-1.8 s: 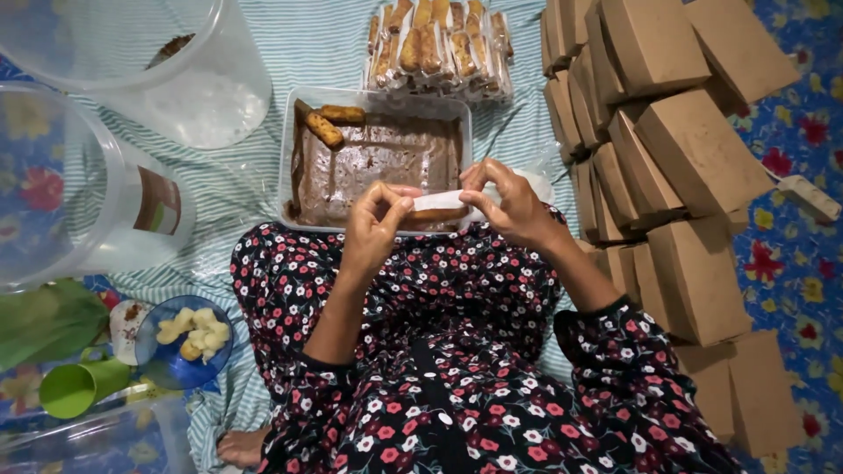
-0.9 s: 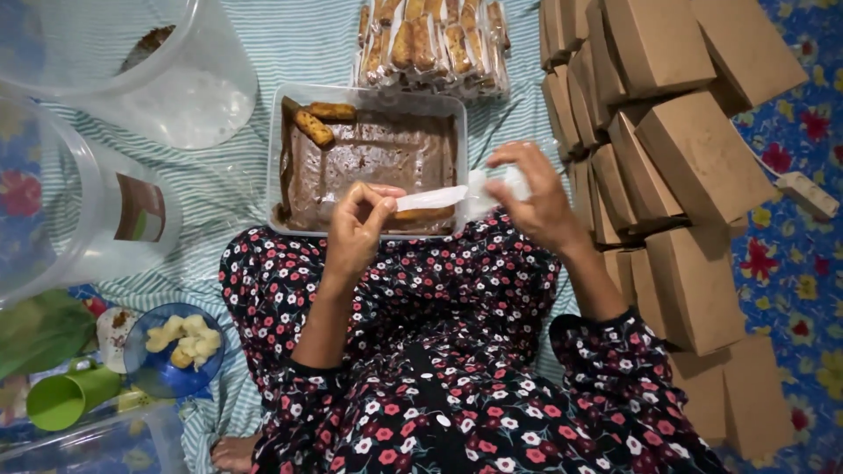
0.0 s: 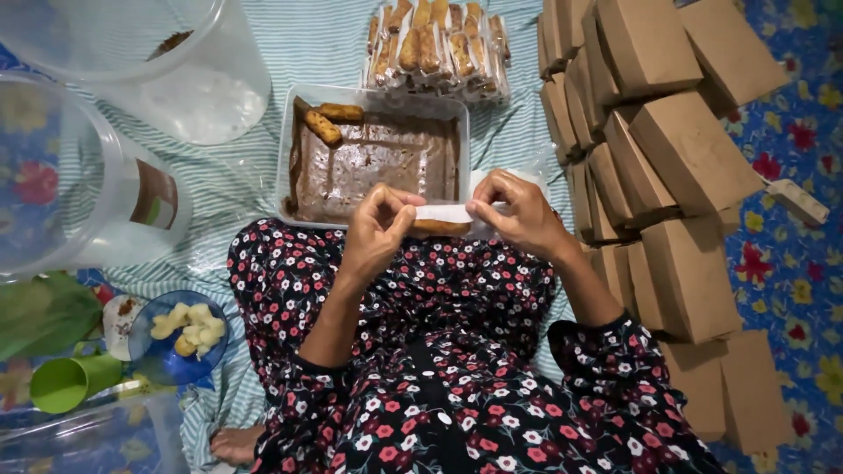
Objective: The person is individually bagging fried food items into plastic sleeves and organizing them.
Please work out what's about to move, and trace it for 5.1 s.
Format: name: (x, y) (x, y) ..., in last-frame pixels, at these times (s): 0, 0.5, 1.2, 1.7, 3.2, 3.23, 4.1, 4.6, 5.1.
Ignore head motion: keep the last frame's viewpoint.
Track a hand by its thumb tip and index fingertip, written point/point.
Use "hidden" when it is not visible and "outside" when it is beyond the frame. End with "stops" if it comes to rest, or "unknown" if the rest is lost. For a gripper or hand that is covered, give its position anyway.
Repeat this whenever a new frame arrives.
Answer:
fried stick in white liner and clear wrap: (440, 220) (429, 223) (423, 223) (428, 214) (481, 146) (483, 144) (492, 140) (485, 153) (446, 192)
left hand: (418, 209)/(406, 217) (423, 214)/(414, 186) (429, 245)/(420, 203) (427, 240)/(421, 204) (423, 216)/(419, 210) (418, 216)/(414, 210) (411, 205)/(396, 174) (424, 203)/(442, 215) (418, 218)/(424, 219)
right hand: (472, 207)/(484, 210) (425, 255)/(427, 199) (447, 249)/(446, 222) (457, 244)/(454, 214) (480, 146)/(476, 152) (482, 145)/(478, 150) (491, 142)/(490, 144) (478, 158)/(478, 157) (453, 181)/(428, 195)

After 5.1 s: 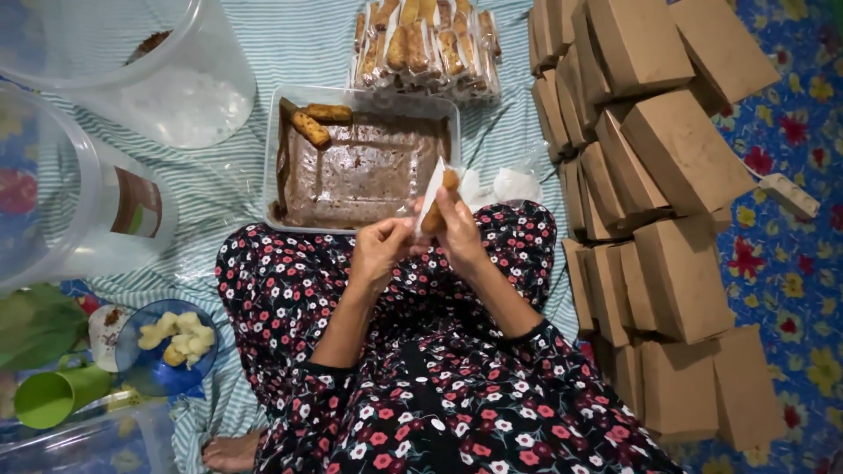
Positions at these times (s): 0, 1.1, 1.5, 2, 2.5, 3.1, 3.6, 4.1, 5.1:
fried stick in white liner and clear wrap: (439, 200) (399, 172) (406, 172) (454, 56) (443, 35) stops
left hand: (411, 222)/(417, 223) (403, 206)/(401, 184) (406, 203)/(397, 169) (384, 203)/(378, 190) (379, 195)/(379, 187) (380, 198)/(375, 189) (433, 172)/(423, 131) (347, 147)/(386, 125) (395, 217)/(394, 215)
right hand: (446, 186)/(421, 200) (399, 192)/(403, 164) (406, 190)/(413, 165) (448, 68)/(463, 59) (442, 40)/(456, 38) (453, 49)/(454, 39) (429, 143)/(401, 143) (374, 193)/(361, 143) (486, 186)/(486, 173)

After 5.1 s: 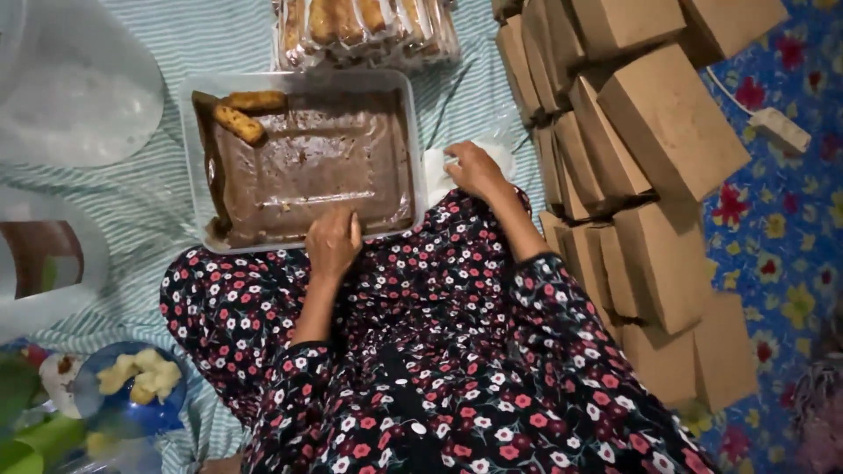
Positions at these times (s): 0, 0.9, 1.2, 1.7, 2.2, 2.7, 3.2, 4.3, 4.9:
single white paper liner: hidden hidden hidden (415, 167) (387, 182) (404, 201) (383, 201) (285, 165) (296, 134)
stack of white paper liners: (437, 171) (449, 138) (453, 138) (444, 148) (468, 154) (437, 127) stops
left hand: (353, 214)/(353, 213) (352, 217)/(350, 214) (379, 204)/(376, 194) (426, 188)/(416, 183) (392, 202)/(387, 193) (390, 217)/(397, 216) (375, 226)/(386, 224) (298, 172)/(291, 156) (291, 139)/(279, 133)
right hand: (450, 166)/(449, 150) (466, 131)/(471, 127) (485, 130)/(483, 126) (475, 158)/(475, 154) (479, 162)/(494, 138) (410, 195)/(407, 160) (409, 156)/(395, 153) (298, 129)/(307, 118) (338, 135)/(333, 124)

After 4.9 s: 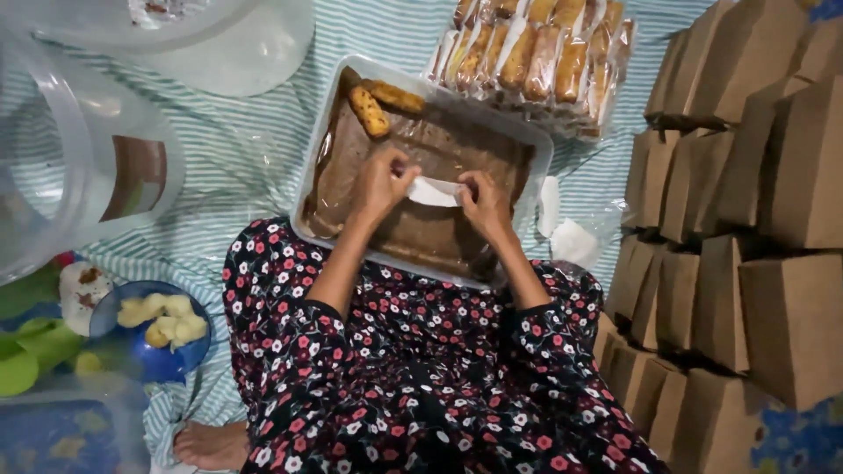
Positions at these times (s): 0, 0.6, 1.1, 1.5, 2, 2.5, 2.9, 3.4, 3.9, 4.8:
speckled golden fried stick: (369, 112) (366, 119) (370, 124) (361, 141) (363, 182) (425, 209) (428, 216) (431, 219) (433, 212) (432, 206)
single white paper liner: (435, 192) (437, 196) (437, 196) (437, 196) (435, 206) (440, 218) (438, 222) (440, 226) (441, 215) (442, 206)
left hand: (415, 178)/(405, 165) (374, 141)/(355, 126) (373, 136)/(362, 129) (364, 148)/(351, 143) (365, 186)/(351, 174) (421, 219)/(419, 196) (429, 223)/(429, 201) (425, 222)/(425, 209) (421, 205)/(414, 197) (420, 218)/(414, 192)
right hand: (460, 194)/(460, 181) (403, 152)/(392, 129) (389, 146)/(384, 126) (375, 172)/(369, 152) (458, 224)/(457, 194) (459, 210)/(456, 199) (457, 205)/(456, 202) (459, 208)/(457, 203) (457, 226)/(469, 214) (456, 221)/(451, 219)

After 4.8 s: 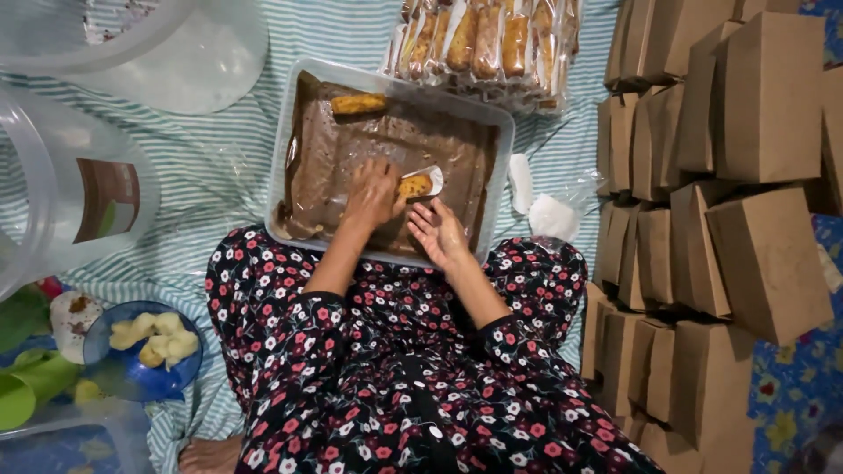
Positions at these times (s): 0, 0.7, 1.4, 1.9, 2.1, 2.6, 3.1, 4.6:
speckled golden fried stick: (412, 187) (411, 201) (418, 217) (421, 215) stops
single white paper liner: (420, 184) (423, 193) (432, 209) (431, 211) (429, 211) (433, 216) (426, 217) (426, 217)
clear plastic sleeve: hidden (564, 201) (564, 201) (564, 201) (564, 201) (568, 207) (571, 214) (542, 268)
left hand: (402, 200)/(393, 176) (411, 219)/(400, 201) (415, 234)/(412, 210) (414, 228)/(411, 211) (409, 225)/(405, 209) (416, 222)/(409, 214) (491, 241)/(485, 218) (497, 283)/(495, 274)
right hand: (437, 199)/(434, 199) (430, 203)/(426, 200) (436, 226)/(438, 212) (555, 227)/(562, 216) (577, 232)/(606, 223) (559, 214)/(587, 208) (568, 237)/(605, 213) (555, 255)/(551, 246)

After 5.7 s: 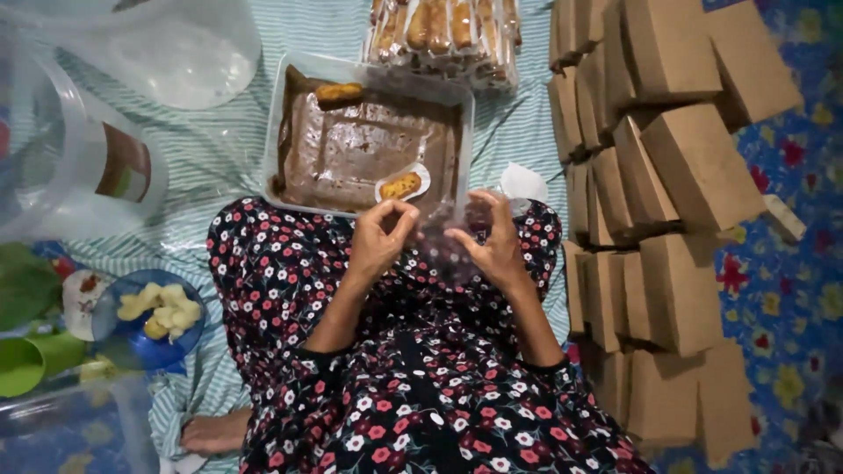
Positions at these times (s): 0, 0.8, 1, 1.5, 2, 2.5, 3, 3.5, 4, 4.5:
clear plastic sleeve: (445, 240) (420, 234) (415, 229) (419, 269) (455, 286) (430, 250) (462, 221) (459, 206) stops
left hand: (419, 215)/(420, 217) (404, 203)/(408, 207) (395, 202)/(396, 196) (426, 281)/(423, 244) (437, 271)/(429, 268) (409, 215)/(402, 216) (446, 246)/(444, 246) (444, 246)/(454, 220) (455, 262)/(454, 215) (445, 258)/(448, 209)
right hand: (447, 232)/(467, 194) (421, 218)/(420, 207) (422, 219)/(424, 215) (436, 252)/(435, 251) (458, 241)/(453, 249) (426, 261)/(401, 234) (488, 194)/(447, 192) (483, 179)/(453, 163) (472, 182)/(448, 175) (465, 188)/(443, 181)

